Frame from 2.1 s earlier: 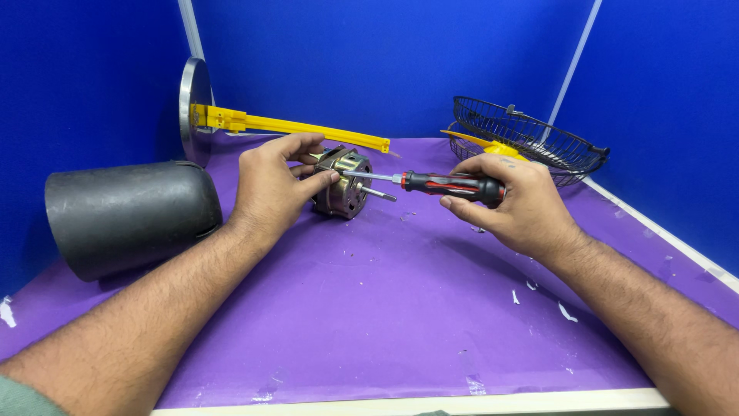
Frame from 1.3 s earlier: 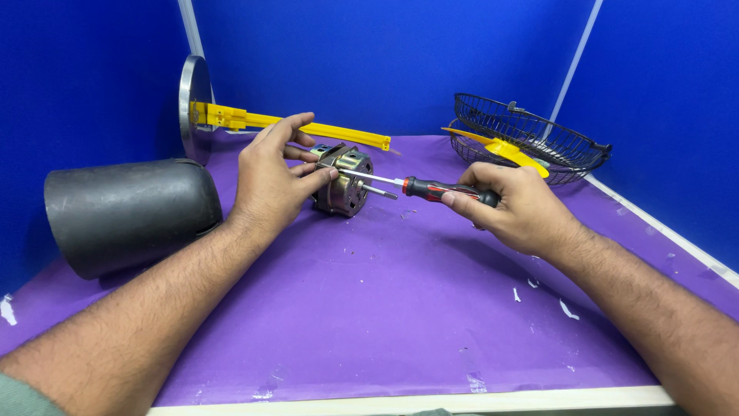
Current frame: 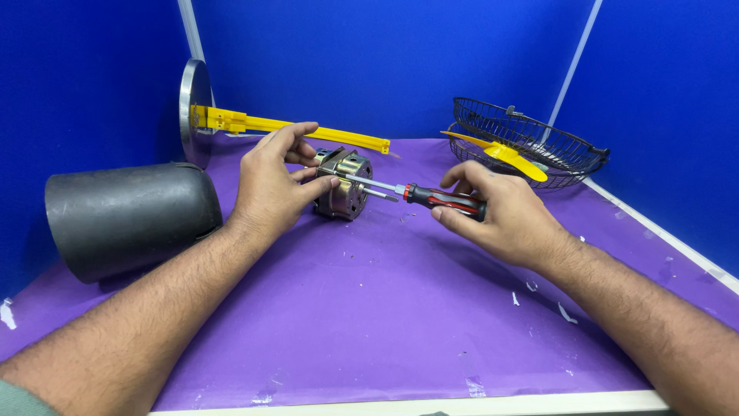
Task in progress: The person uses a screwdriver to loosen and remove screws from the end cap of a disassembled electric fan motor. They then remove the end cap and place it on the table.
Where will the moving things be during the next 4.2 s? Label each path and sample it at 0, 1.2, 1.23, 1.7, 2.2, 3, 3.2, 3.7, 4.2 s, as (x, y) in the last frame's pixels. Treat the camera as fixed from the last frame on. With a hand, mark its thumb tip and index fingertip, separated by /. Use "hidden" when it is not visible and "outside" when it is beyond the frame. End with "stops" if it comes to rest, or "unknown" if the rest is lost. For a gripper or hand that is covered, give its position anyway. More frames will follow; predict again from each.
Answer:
left hand: (333, 179)/(316, 129) (317, 170)/(318, 131) stops
right hand: (439, 215)/(448, 190) (450, 208)/(458, 177) (450, 207)/(459, 178) (454, 190)/(448, 193) (451, 194)/(447, 195) (449, 201)/(450, 191) (443, 208)/(449, 184) (440, 210)/(439, 184) (440, 210)/(442, 185)

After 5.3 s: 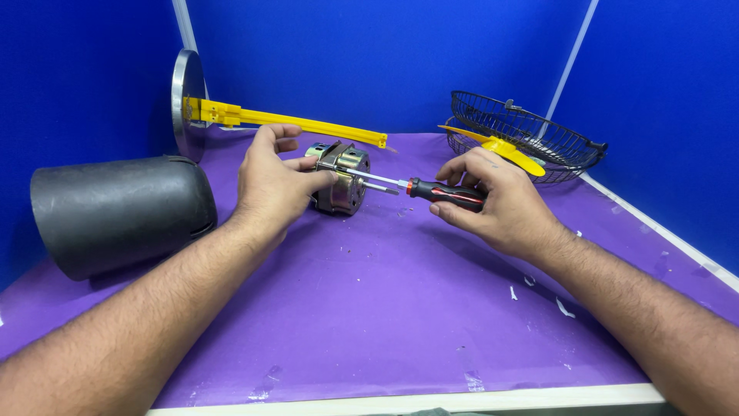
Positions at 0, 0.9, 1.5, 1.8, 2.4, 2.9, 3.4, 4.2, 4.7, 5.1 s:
left hand: (329, 179)/(294, 134) (323, 179)/(285, 132) (322, 178)/(285, 135) (322, 178)/(285, 135) (321, 178)/(285, 137) (322, 178)/(289, 138) (320, 173)/(294, 138) (321, 172)/(290, 141) (324, 172)/(310, 144) (311, 160)/(307, 145)
right hand: (437, 211)/(446, 182) (435, 201)/(437, 186) (439, 194)/(439, 186) (436, 207)/(444, 184) (434, 208)/(442, 182) (434, 202)/(436, 183) (434, 202)/(436, 184) (436, 207)/(444, 184) (436, 200)/(444, 185) (437, 199)/(447, 186)

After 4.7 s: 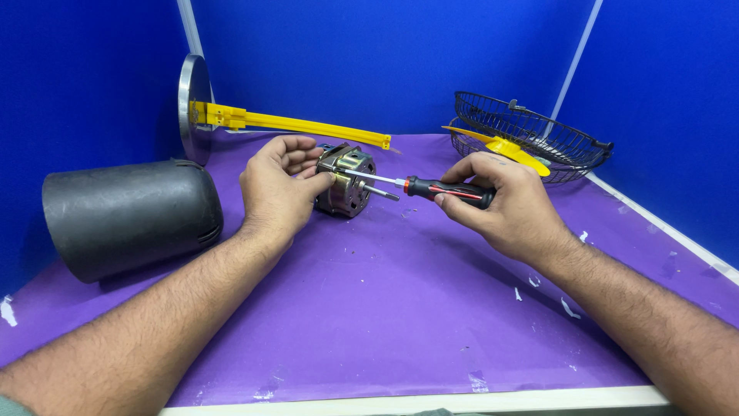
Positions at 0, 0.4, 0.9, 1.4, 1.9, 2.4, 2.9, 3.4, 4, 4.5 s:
red and black screwdriver: (425, 188) (429, 187) (432, 185) (436, 184) (440, 180) (440, 178) (442, 175) (438, 179) (435, 185) (435, 190)
left hand: (328, 174)/(314, 146) (314, 162)/(311, 147) (318, 167)/(305, 140) (323, 170)/(298, 124) (323, 172)/(310, 117) (321, 174)/(321, 111) (322, 172)/(323, 108) (323, 172)/(320, 108) (322, 174)/(323, 110) (321, 175)/(325, 112)
right hand: (440, 201)/(448, 186) (441, 199)/(450, 187) (444, 198)/(461, 173) (457, 206)/(465, 169) (458, 196)/(470, 166) (459, 194)/(471, 165) (459, 187)/(475, 161) (460, 186)/(463, 170) (462, 182)/(459, 183) (460, 178)/(468, 213)

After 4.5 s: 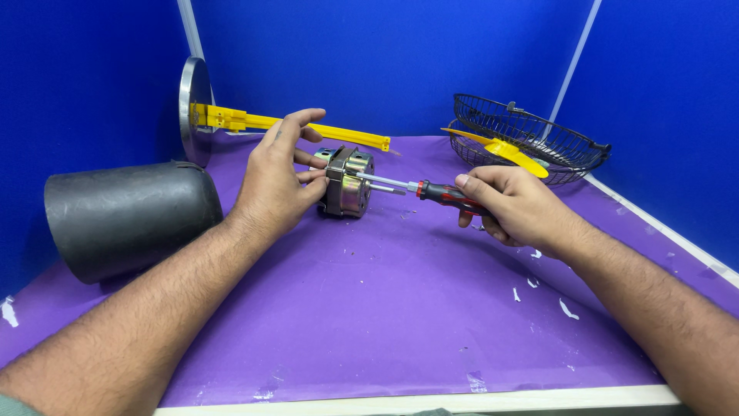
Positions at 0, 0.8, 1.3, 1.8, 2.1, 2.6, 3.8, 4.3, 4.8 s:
red and black screwdriver: (434, 193) (437, 182) (434, 188) (433, 199) (432, 194) (432, 196) (452, 184) (453, 176) (476, 172)
left hand: (320, 178)/(324, 115) (320, 172)/(323, 119) (323, 175)/(314, 114) (327, 176)/(315, 109) (326, 176)/(314, 109) (324, 176)/(311, 106) (336, 171)/(329, 144) (341, 173)/(325, 135) (335, 169)/(322, 142)
right hand: (458, 181)/(467, 216) (452, 198)/(459, 178) (450, 195)/(453, 190) (459, 182)/(455, 209) (447, 212)/(456, 203) (445, 207)/(454, 214) (467, 205)/(478, 185) (470, 201)/(480, 187) (485, 194)/(497, 192)

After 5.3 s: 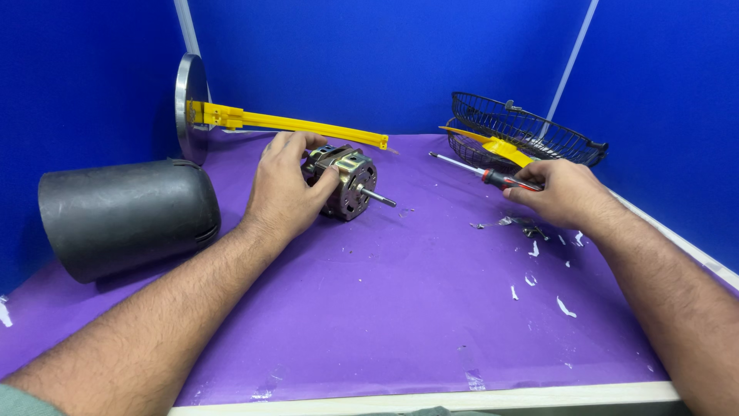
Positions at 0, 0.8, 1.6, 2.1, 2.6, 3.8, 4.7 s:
red and black screwdriver: (492, 178) (431, 232) stops
small metal screw: hidden hidden hidden hidden hidden (510, 195) (457, 185)
right hand: (503, 196)/(518, 182) (434, 224)/(444, 227) (490, 218)/(489, 211) (525, 215)/(527, 213) (539, 232)/(543, 228) (507, 201)/(501, 197) (460, 194)/(454, 184)

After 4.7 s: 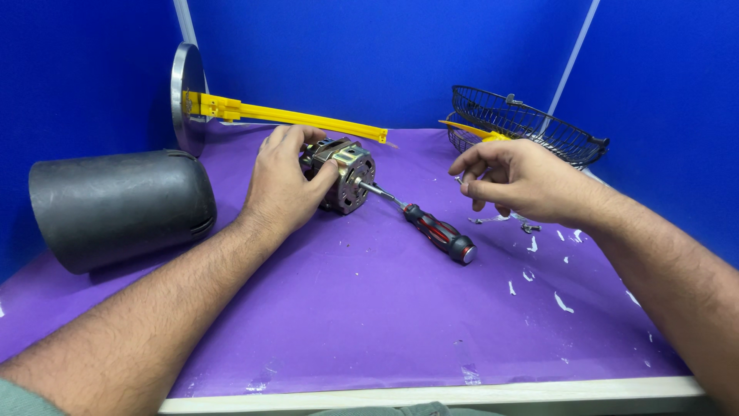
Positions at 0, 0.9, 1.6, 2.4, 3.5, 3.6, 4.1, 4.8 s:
small metal screw: (458, 179) (392, 183) (391, 188) stops
left hand: (329, 162)/(316, 142) (381, 195)/(381, 175) (387, 198)/(383, 183) (391, 203)/(378, 187) (383, 194)/(376, 187) (383, 194)/(376, 187) (383, 194)/(375, 188) (388, 215)/(380, 202)
right hand: (461, 188)/(455, 178) (401, 182)/(403, 179) (402, 187)/(398, 186) (409, 179)/(404, 175) (403, 186)/(397, 196) (400, 189)/(394, 195) (397, 196)/(392, 184) (397, 195)/(391, 193)

